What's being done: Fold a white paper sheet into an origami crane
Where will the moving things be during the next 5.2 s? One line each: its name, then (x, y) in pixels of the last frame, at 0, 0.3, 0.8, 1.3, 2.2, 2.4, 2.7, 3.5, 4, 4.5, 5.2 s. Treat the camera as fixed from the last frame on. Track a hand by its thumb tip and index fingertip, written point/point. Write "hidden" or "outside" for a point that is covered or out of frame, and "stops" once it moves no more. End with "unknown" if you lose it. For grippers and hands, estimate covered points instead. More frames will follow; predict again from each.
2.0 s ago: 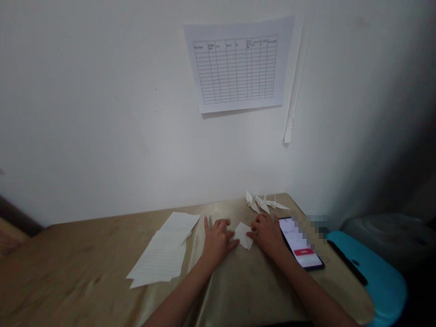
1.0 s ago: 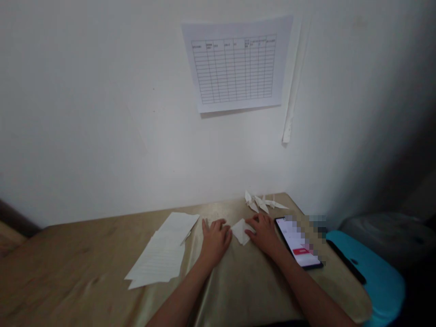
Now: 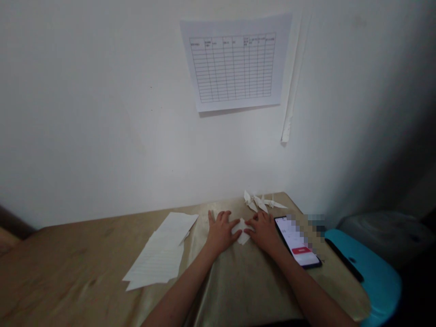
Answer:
left hand: (241, 232)/(241, 221) (237, 238)/(235, 231) (235, 239)/(231, 233) (238, 239)/(238, 235) (236, 237)/(237, 235) (237, 239)/(238, 236) (236, 238)/(238, 237) (241, 245)/(240, 237) (242, 241)/(238, 242) (243, 243)/(240, 235) (243, 244)/(244, 234)
right hand: (245, 229)/(246, 223) (246, 230)/(251, 228) (246, 228)/(254, 229) (247, 226)/(250, 228) (252, 222)/(249, 220) (251, 224)/(245, 221) (250, 229)/(246, 231) (248, 228)/(246, 227) stops

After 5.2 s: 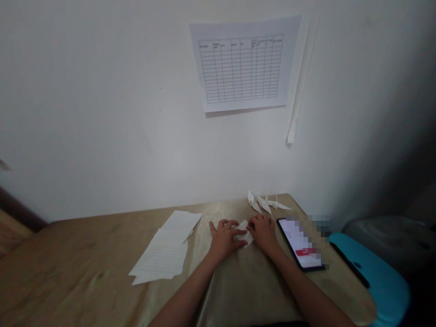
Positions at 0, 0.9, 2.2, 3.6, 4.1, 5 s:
right hand: (249, 226)/(249, 226) (246, 238)/(249, 225) (252, 227)/(252, 226) (248, 241)/(250, 227) (253, 228)/(253, 225) (252, 228)/(253, 223)

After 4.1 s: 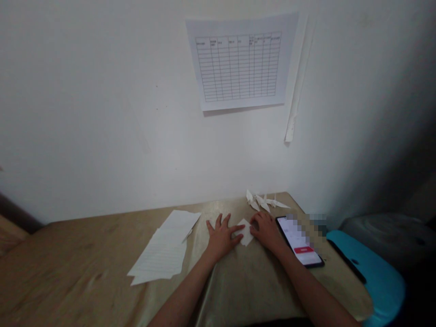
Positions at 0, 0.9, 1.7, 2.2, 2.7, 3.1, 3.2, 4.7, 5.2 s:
right hand: (252, 227)/(251, 224) (251, 227)/(252, 222) (246, 243)/(249, 222) (249, 236)/(249, 222) (252, 225)/(249, 221) (251, 222)/(250, 221) (251, 222)/(250, 222) (252, 235)/(241, 229) (244, 237)/(243, 234)

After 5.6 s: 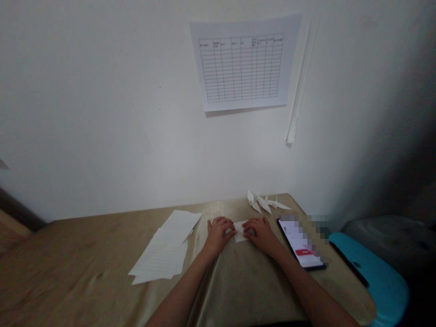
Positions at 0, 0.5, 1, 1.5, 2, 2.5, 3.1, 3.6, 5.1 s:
right hand: (247, 233)/(243, 232) (246, 232)/(241, 229) (248, 233)/(243, 229) (247, 232)/(242, 229) (248, 232)/(242, 229) (246, 233)/(242, 229) (251, 234)/(241, 226) (255, 236)/(242, 227) (249, 237)/(244, 234)

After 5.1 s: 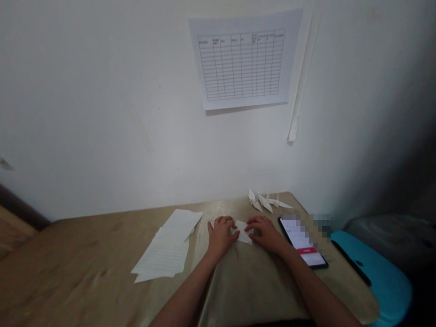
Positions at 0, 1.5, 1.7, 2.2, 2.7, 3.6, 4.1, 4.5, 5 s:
small folded white paper: (243, 232) (243, 232) (243, 232) (244, 232) (242, 231) (243, 231) (244, 231) (245, 232) (256, 209)
left hand: (238, 232)/(236, 229) (236, 230)/(236, 229) (234, 228)/(236, 228) (235, 230)/(237, 227) (244, 239)/(236, 226) (240, 235)/(238, 224) (240, 234)/(238, 220) (239, 233)/(238, 219) (238, 229)/(234, 215)
right hand: (251, 236)/(245, 232) (258, 233)/(246, 231) (258, 232)/(246, 231) (258, 233)/(246, 231) (258, 232)/(246, 231) (249, 233)/(246, 223) (250, 233)/(246, 223) (250, 230)/(249, 226) (260, 216)/(258, 215)

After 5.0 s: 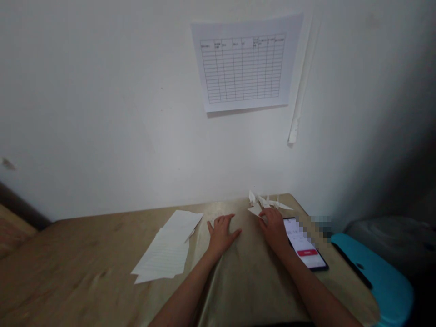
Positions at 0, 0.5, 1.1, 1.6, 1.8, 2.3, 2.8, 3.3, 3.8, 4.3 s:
small folded white paper: (256, 210) (248, 220) (249, 223) (248, 223) (248, 222) (249, 223) (250, 224) (248, 228) (242, 231) (242, 232)
left hand: (238, 230)/(234, 216) (238, 229)/(238, 226) (243, 235)/(241, 224) (245, 238)/(242, 221) (246, 235)/(249, 229) (248, 234)/(249, 234) (248, 235)/(251, 232) (236, 229)/(242, 231) (232, 230)/(237, 229) (240, 242)/(240, 226)
right hand: (261, 217)/(258, 217) (249, 227)/(248, 227) (256, 226)/(250, 222) (254, 228)/(248, 225) (255, 228)/(248, 225) (258, 227)/(249, 223) (261, 226)/(251, 221) (259, 224)/(251, 220) (258, 231)/(247, 224) (257, 231)/(248, 228)

